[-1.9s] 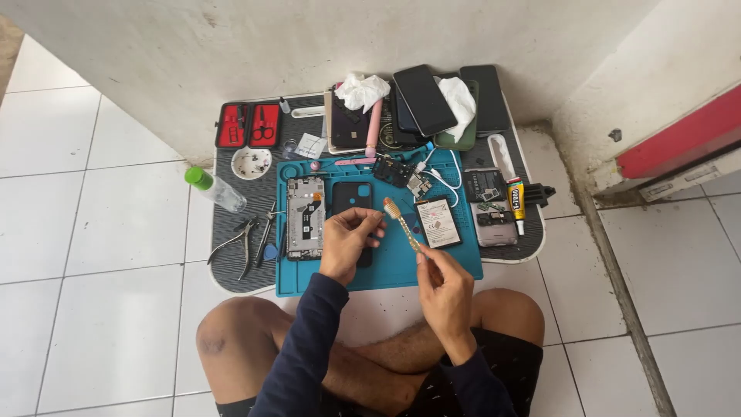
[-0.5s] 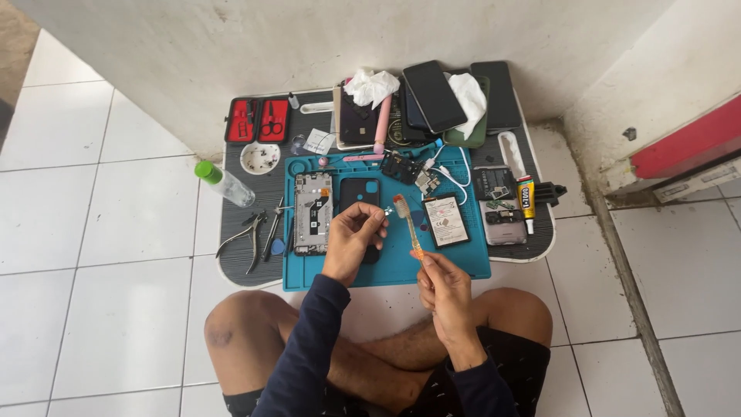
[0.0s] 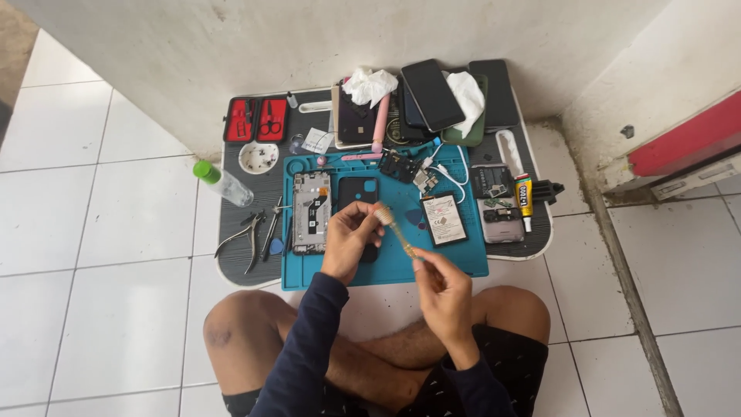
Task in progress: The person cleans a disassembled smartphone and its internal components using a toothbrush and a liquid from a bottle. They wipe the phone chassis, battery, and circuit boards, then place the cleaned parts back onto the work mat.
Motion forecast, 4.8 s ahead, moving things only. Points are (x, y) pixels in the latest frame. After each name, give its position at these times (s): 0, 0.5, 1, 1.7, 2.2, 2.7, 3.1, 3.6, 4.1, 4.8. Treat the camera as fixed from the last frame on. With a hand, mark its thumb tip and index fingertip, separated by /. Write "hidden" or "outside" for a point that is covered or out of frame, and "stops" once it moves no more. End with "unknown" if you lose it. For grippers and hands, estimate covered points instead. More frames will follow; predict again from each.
orange toothbrush: (405, 244) (423, 232) (437, 267) (437, 273) (426, 212) (397, 210) (405, 232) (395, 227) (415, 268) (445, 281)
clear bottle with green cap: (225, 184) (225, 184) (225, 184) (223, 182) (336, 243) (365, 257) (348, 222) (351, 222) (283, 177) (254, 177)
left hand: (380, 211)/(382, 219) (382, 211)/(384, 217) (388, 206)/(384, 204) (239, 177)/(218, 158) (362, 260)/(363, 233) (372, 272)/(375, 260) (369, 231)/(350, 232) (369, 230)/(344, 235) (299, 175)/(290, 173) (277, 179)/(256, 151)
right hand: (415, 264)/(411, 250) (433, 251)/(430, 241) (450, 296)/(449, 276) (451, 300)/(447, 285) (402, 251)/(406, 241) (393, 250)/(389, 243) (420, 257)/(411, 226) (404, 256)/(400, 226) (420, 289)/(417, 265) (449, 307)/(443, 284)

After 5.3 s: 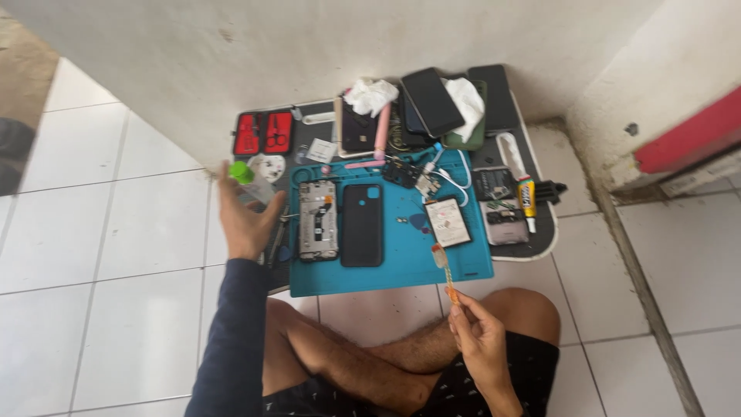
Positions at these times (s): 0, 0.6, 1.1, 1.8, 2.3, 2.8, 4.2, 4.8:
orange toothbrush: (449, 284) (467, 285) (472, 282) (487, 280) (490, 280) (490, 281) (474, 280) (476, 281)
phone battery with white label: (447, 222) (447, 222) (450, 221) (457, 207) (454, 203) (448, 214) (404, 254) (406, 255)
left hand: (282, 194)/(227, 162) (429, 231)/(423, 224) (431, 232)/(427, 218) (447, 220)/(445, 211) (444, 209)/(444, 201) (432, 225)/(430, 225) (385, 261)/(384, 272) (383, 271)/(391, 275)
right hand: (454, 307)/(446, 286) (469, 310)/(464, 288) (476, 307)/(470, 285) (489, 305)/(481, 284) (493, 305)/(484, 285) (492, 306)/(483, 286) (478, 305)/(472, 283) (479, 306)/(472, 286)

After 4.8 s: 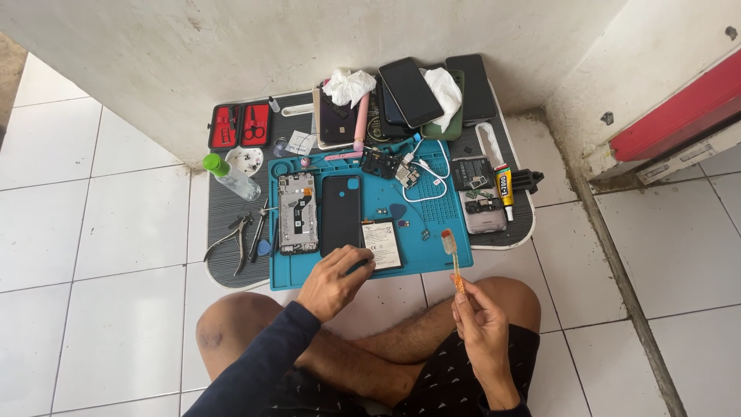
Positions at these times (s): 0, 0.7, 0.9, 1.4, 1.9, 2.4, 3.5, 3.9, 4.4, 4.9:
orange toothbrush: (456, 271) (462, 270) (465, 270) (465, 269) (446, 263) (420, 250) (395, 243) (428, 219) (435, 213) (422, 215)
phone battery with white label: (381, 244) (385, 237) (367, 234) stops
small circuit board with thin wire: (425, 234) (425, 234) (425, 234) (412, 228) (398, 222) (386, 219) (379, 236) (406, 236) (405, 234) (397, 250)
left hand: (364, 263)/(371, 266) (373, 265)/(363, 251) (402, 244)/(395, 237) (423, 226)/(413, 230) (390, 208)/(393, 220) (383, 213)/(391, 223) (396, 234)/(389, 258) (402, 235)/(403, 241) (400, 235)/(401, 233) (393, 257)/(407, 242)
right hand: (459, 295)/(452, 276) (464, 294)/(457, 275) (466, 294)/(459, 276) (468, 293)/(461, 274) (448, 287)/(441, 268) (428, 273)/(427, 250) (403, 251)/(399, 244) (411, 242)/(408, 244) (408, 239)/(406, 234) (405, 254)/(402, 252)

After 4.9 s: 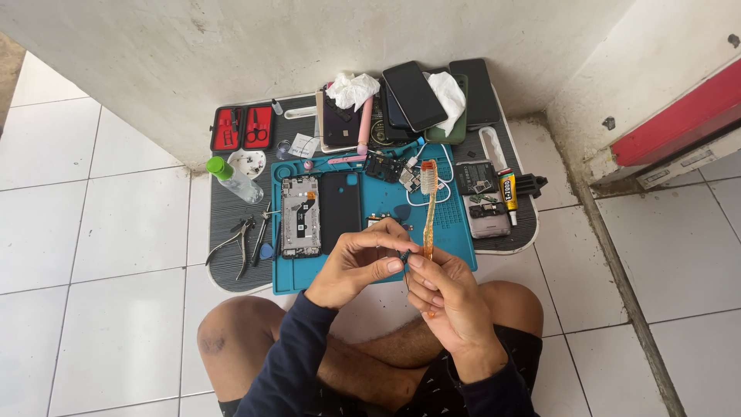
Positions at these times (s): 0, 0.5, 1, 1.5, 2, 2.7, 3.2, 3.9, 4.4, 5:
orange toothbrush: (430, 220) (424, 274) (415, 265) (412, 269) (412, 267) (418, 272) (419, 258) (417, 258) (454, 290) (454, 289)
small circuit board with thin wire: (405, 256) (373, 242) (378, 236) (375, 230) (376, 231) (382, 230) (388, 232) (388, 234) (364, 249) (370, 264)
left hand: (401, 263)/(415, 248) (369, 248)/(387, 239) (380, 246)/(388, 237) (375, 239)/(383, 226) (379, 238)/(389, 233) (381, 235)/(388, 225) (394, 244)/(399, 237) (392, 244)/(396, 234) (358, 253)/(382, 255) (362, 268)/(391, 267)
right hand: (412, 259)/(409, 257) (436, 294)/(429, 280) (424, 283)/(420, 271) (424, 292)/(419, 280) (421, 291)/(417, 277) (429, 295)/(425, 285) (427, 277)/(424, 267) (426, 276)/(422, 267) (465, 317)/(459, 302) (465, 314)/(460, 302)

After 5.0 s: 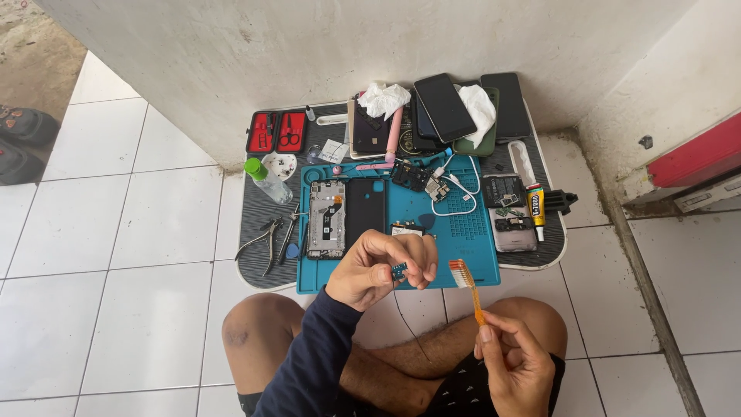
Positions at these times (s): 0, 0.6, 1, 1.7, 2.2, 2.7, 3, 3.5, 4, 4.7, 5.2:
orange toothbrush: (476, 302) (451, 286) (448, 282) (447, 276) (441, 281) (492, 281) (529, 282) (535, 284) (531, 286) (519, 289) (509, 288)
small circuit board with thin wire: (398, 271) (428, 256) (426, 253) (431, 252) (423, 239) (451, 238) (467, 230) (469, 233) stops
left hand: (389, 274)/(417, 275) (430, 266)/(435, 255) (427, 264)/(433, 253) (432, 261)/(436, 253) (422, 247)/(427, 242) (453, 243)/(452, 237) (469, 236)/(466, 229) (478, 233)/(461, 221) (441, 193)/(437, 203) (469, 194)/(457, 203) (464, 199)/(468, 201)
right hand: (485, 329)/(481, 316) (461, 310)/(453, 299) (455, 306)/(448, 297) (455, 299)/(447, 291) (451, 308)/(444, 300) (496, 307)/(490, 296) (531, 309)/(524, 302) (537, 310)/(530, 303) (532, 312)/(527, 305) (523, 315)/(517, 304) (514, 314)/(508, 303)

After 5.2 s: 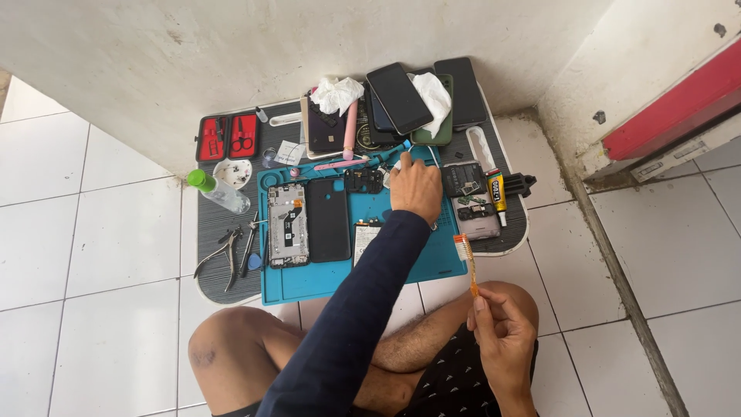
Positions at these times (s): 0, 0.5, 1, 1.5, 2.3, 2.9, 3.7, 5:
orange toothbrush: (471, 276) (471, 272) (476, 270) (476, 266) (460, 272) (449, 272) (435, 264) (439, 270)
silver phone chassis: (287, 225) (287, 225) (287, 225) (287, 225) (287, 225) (287, 225) (284, 226) (270, 210)
left hand: (425, 188)/(429, 190) (434, 185)/(432, 194) (436, 195)/(439, 198) (378, 195)/(385, 186) (295, 194)/(294, 199) (230, 252)/(209, 215) (281, 236)/(254, 226) (260, 217)/(266, 192)
right hand: (478, 301)/(471, 290) (477, 300)/(471, 288) (480, 297)/(478, 287) (478, 294)/(474, 286) (463, 298)/(460, 291) (453, 300)/(449, 293) (442, 288)/(436, 284) (446, 296)/(441, 290)

